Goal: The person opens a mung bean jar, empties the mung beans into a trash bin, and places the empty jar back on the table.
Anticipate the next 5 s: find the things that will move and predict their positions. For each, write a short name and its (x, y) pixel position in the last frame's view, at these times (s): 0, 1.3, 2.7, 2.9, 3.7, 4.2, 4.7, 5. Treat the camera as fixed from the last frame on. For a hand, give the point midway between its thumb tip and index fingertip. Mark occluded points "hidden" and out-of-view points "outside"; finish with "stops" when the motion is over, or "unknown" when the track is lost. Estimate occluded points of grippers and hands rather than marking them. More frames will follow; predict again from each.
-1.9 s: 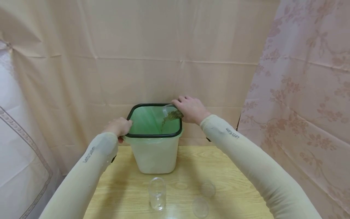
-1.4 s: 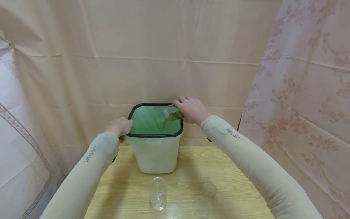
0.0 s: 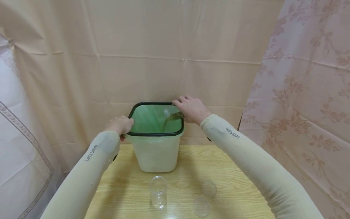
right hand: (179, 110) (179, 109) (176, 108) (175, 108) (173, 108) (172, 107) (173, 107) (175, 107)

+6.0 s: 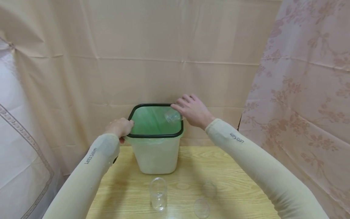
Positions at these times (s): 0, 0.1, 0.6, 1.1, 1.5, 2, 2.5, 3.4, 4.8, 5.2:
clear plastic mung bean jar: (176, 113) (176, 113) (174, 114) (175, 115) (176, 114) (178, 115) (178, 114) (181, 113) (188, 119) (190, 119)
right hand: (179, 109) (179, 109) (178, 109) (179, 109) (181, 108) (182, 110) (182, 112) (185, 113) (191, 119) (192, 122)

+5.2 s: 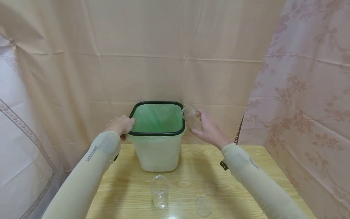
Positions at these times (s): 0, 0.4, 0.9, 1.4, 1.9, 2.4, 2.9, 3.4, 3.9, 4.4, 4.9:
clear plastic mung bean jar: (191, 117) (193, 120) (194, 124) (196, 128) (197, 134) (198, 141) (198, 148) (199, 151) (200, 152) (200, 154) (200, 157)
right hand: (193, 120) (193, 120) (194, 125) (195, 130) (196, 135) (196, 142) (197, 147) (196, 150) (197, 150) (199, 152) (199, 154)

